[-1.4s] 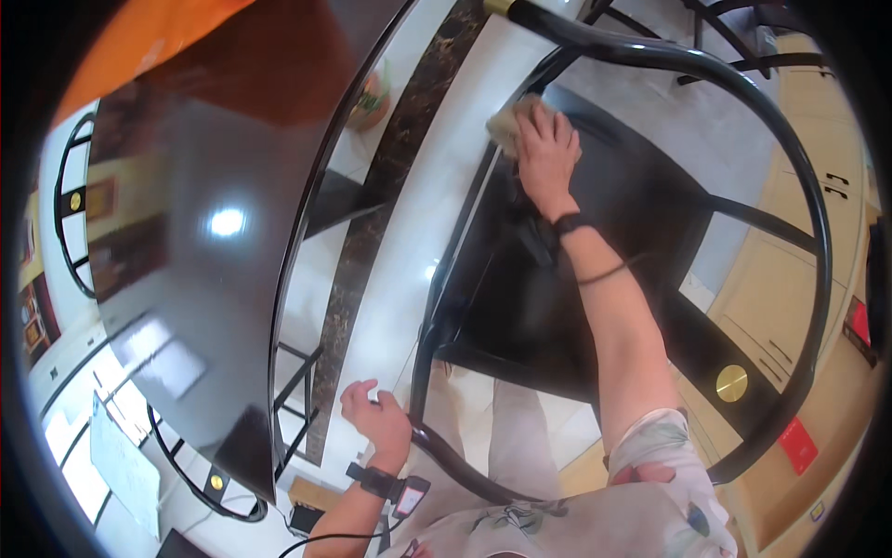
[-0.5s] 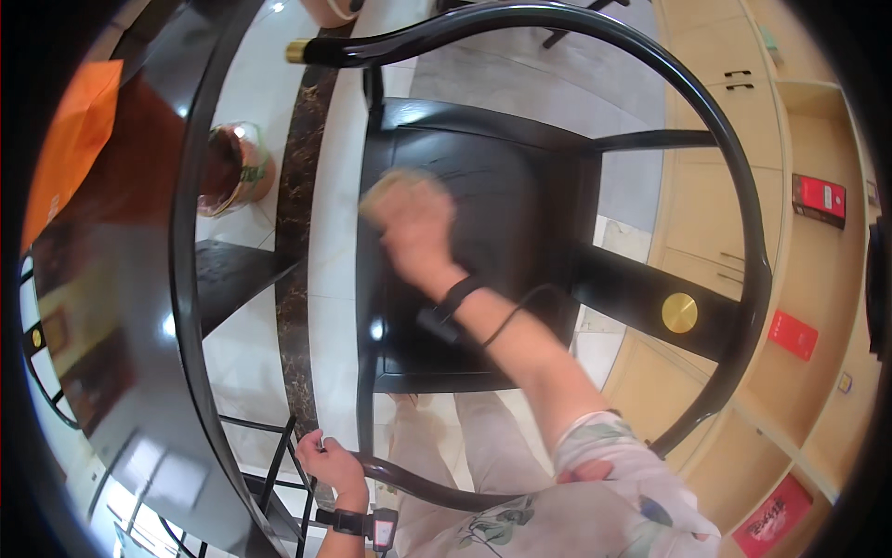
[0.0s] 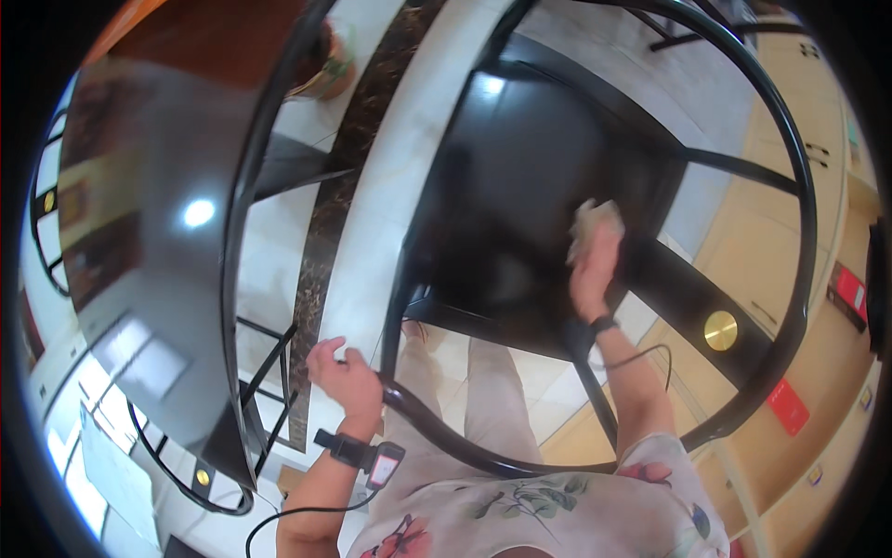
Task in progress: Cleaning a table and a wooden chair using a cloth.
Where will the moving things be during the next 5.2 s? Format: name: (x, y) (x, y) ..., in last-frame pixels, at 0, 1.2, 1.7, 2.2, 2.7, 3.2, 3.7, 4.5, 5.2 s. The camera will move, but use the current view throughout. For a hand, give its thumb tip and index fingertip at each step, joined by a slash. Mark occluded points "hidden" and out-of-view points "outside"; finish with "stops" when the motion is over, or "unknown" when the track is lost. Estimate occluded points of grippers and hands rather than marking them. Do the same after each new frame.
beige cleaning cloth: (588, 226) hidden (408, 289) (621, 203) (554, 300) (672, 448) (551, 314) (364, 405) (602, 395)
left hand: (348, 354)/(342, 343) (383, 371)/(378, 352) (357, 364)/(355, 348) (329, 352)/(330, 343) (327, 332)/(328, 328) (358, 308)/(344, 300) (359, 313)/(356, 303) (348, 313)/(346, 295) (315, 281)/(314, 271)
right hand: (582, 249)/(595, 225) (461, 127)/(459, 118) (418, 318)/(406, 309) (629, 222)/(633, 208) (517, 308)/(530, 310) (669, 458)/(688, 444) (526, 332)/(541, 320) (394, 392)/(374, 368) (589, 401)/(615, 390)

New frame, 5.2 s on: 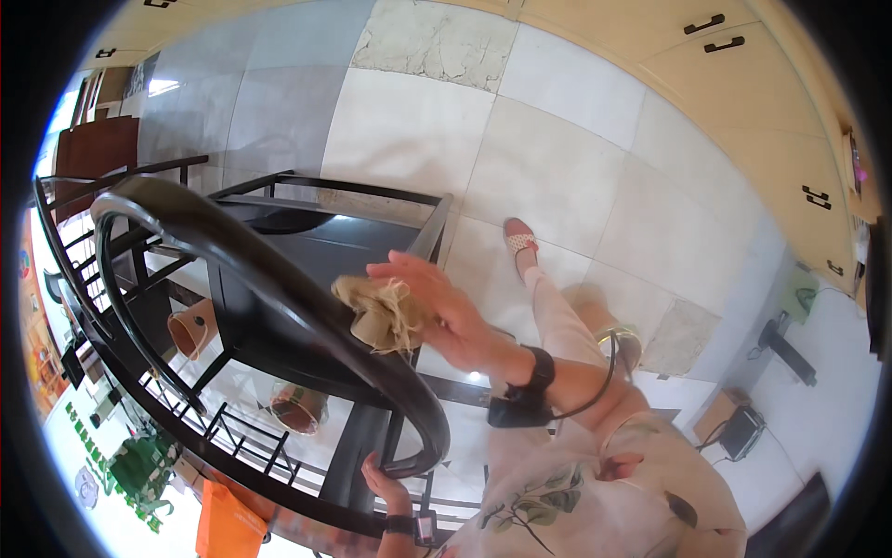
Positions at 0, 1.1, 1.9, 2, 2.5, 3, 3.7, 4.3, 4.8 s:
beige cleaning cloth: (379, 311) (437, 246) (375, 225) (337, 217) (212, 186) (267, 229) (340, 230) (278, 189) (185, 239)
left hand: (366, 463)/(375, 453) (399, 451)/(403, 442) (321, 266)/(356, 238) (302, 279)/(330, 260) (329, 304)/(370, 289) (148, 308)/(168, 326) (144, 229)/(128, 287) (157, 220)/(141, 282) (174, 201)/(167, 260)
right hand: (404, 313)/(382, 273) (466, 279)/(417, 238) (375, 224)/(347, 220) (345, 219)/(321, 214) (210, 181)/(210, 192) (274, 239)/(266, 238) (331, 235)/(333, 241) (277, 190)/(275, 199) (180, 226)/(189, 230)

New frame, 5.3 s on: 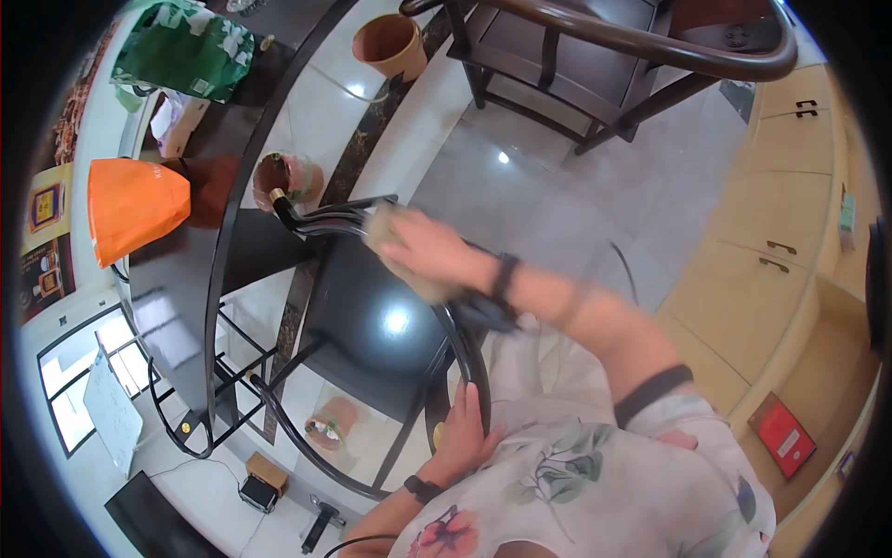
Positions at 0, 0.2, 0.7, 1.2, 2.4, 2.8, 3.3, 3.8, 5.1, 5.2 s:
beige cleaning cloth: (393, 244) (375, 232) (496, 301) (348, 227) (525, 159) (605, 155) (668, 214) (701, 148) (730, 103) (749, 118)
brown wooden armchair: (592, 63) (592, 63) (592, 63) (592, 63) (592, 63) (592, 63) (592, 63) (592, 63) (614, 31) (626, 41)
left hand: (498, 428)/(467, 381) (457, 402)/(441, 357) (332, 235)/(305, 256) (357, 240)/(320, 253) (360, 219)/(333, 242) (430, 324)/(428, 319) (396, 305)/(395, 301) (409, 297)/(406, 293) (620, 102)/(621, 125) (642, 123)/(640, 148)
right hand: (388, 254)/(396, 232) (375, 211)/(376, 223) (495, 284)/(496, 286) (344, 211)/(336, 213) (538, 167)/(508, 146) (624, 161)/(601, 139) (678, 225)/(672, 196) (715, 144)/(705, 130) (768, 90)/(755, 86) (783, 110)/(773, 105)

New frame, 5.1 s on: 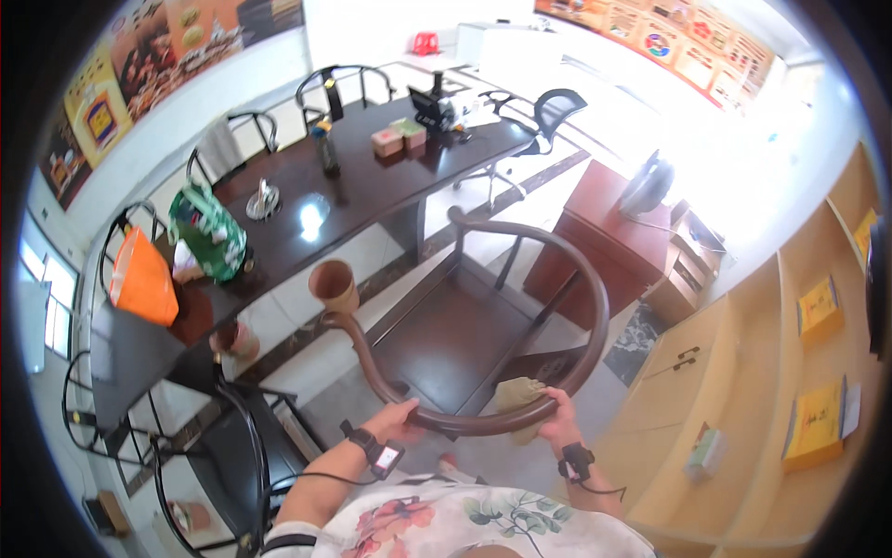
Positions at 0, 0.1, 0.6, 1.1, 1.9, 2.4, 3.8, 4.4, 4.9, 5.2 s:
beige cleaning cloth: (519, 400) (533, 410) (569, 424) (611, 439) (373, 202) (373, 202) (431, 189) (499, 165) (531, 163) (565, 164)
brown wooden armchair: (457, 339) (462, 349) (510, 390) (614, 363) stops
left hand: (420, 398)/(424, 412) (427, 415)/(432, 428) (464, 453)/(450, 470) (309, 412)/(307, 421) (270, 430)/(274, 435) (254, 357)/(258, 360) (412, 201)/(413, 203) (474, 184)/(476, 184) (508, 176)/(507, 180) (552, 185)/(554, 190)
right hand: (547, 389)/(539, 386) (564, 401)/(555, 399) (627, 461)/(616, 463) (621, 432)/(634, 412) (412, 197)/(416, 179) (436, 345)/(437, 344) (557, 268)/(561, 269) (653, 199)/(680, 202) (670, 220)/(686, 215) (654, 224)/(671, 221)

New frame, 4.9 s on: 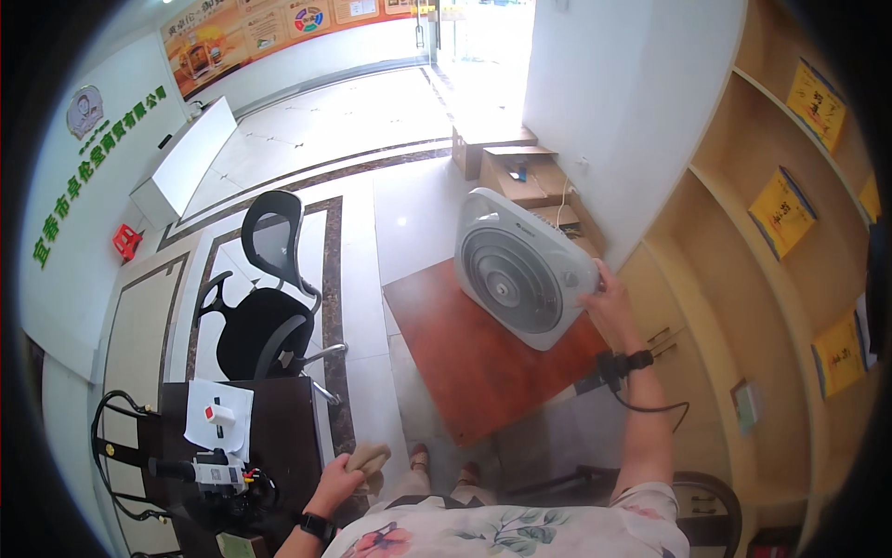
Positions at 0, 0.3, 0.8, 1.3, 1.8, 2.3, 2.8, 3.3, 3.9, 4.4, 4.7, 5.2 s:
beige cleaning cloth: (369, 465) (404, 415) (477, 400) (489, 381) (475, 381) (490, 385) (480, 393) (484, 397) (466, 355) (465, 369) (475, 390) (470, 360)
left hand: (360, 475)/(359, 467) (405, 420)/(409, 413) (457, 374)/(470, 383) (450, 356)/(454, 343) (430, 340)/(441, 327) (439, 365)/(443, 354) (417, 353)/(421, 353) (425, 373)/(429, 372) (439, 385)/(440, 370) (398, 432)/(397, 427) (408, 425)/(404, 403) (428, 395)/(439, 369)
right hand: (582, 298)/(592, 261) (574, 334)/(588, 304) (523, 391)/(506, 387) (536, 378)/(542, 359) (531, 396)/(524, 383) (536, 386)/(533, 376) (555, 417)/(552, 414) (560, 388)/(555, 388) (521, 379)/(530, 362) (425, 375)/(444, 350) (478, 388)/(482, 382) (463, 386)/(448, 371)

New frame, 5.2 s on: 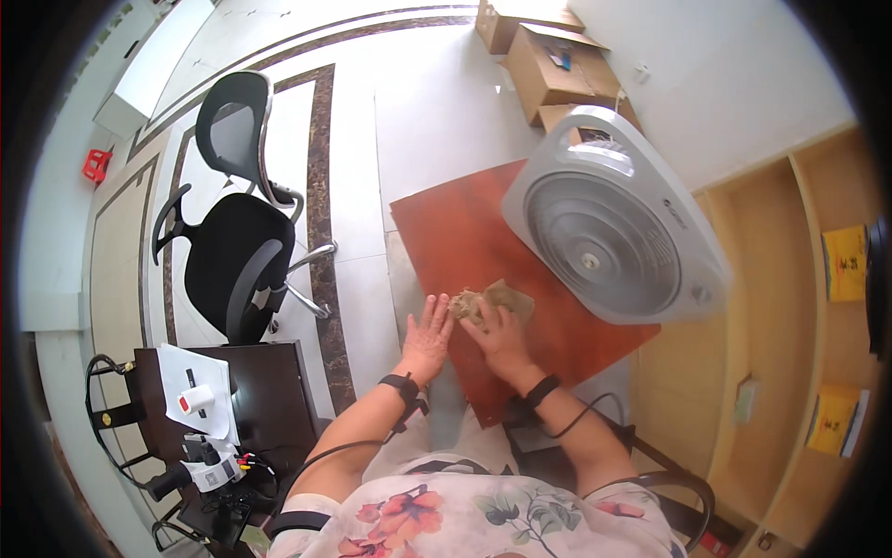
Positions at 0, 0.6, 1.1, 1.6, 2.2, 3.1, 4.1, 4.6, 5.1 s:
beige cleaning cloth: (492, 303) (476, 207) (435, 247) (506, 371) (527, 329) (608, 328) (568, 330) (539, 297) (546, 273)
grey box fan: (610, 223) (610, 223) (610, 223) (610, 223) (610, 223) (592, 224) (516, 230) (481, 233) (467, 255)
left hand: (436, 342)/(451, 309) (452, 348)/(467, 315) (426, 415)/(431, 404) (400, 425)/(401, 417) (394, 406)/(399, 391) (539, 126)/(525, 108) (374, 153)/(374, 149) (322, 177)/(322, 174) (304, 206)/(292, 202)
right hand: (481, 338)/(465, 320) (462, 219)/(454, 202) (433, 271)/(427, 263) (486, 414)/(488, 406) (551, 330)/(561, 301) (600, 337)/(632, 303) (562, 351)/(566, 342) (539, 323)/(538, 309) (556, 290)/(550, 282)

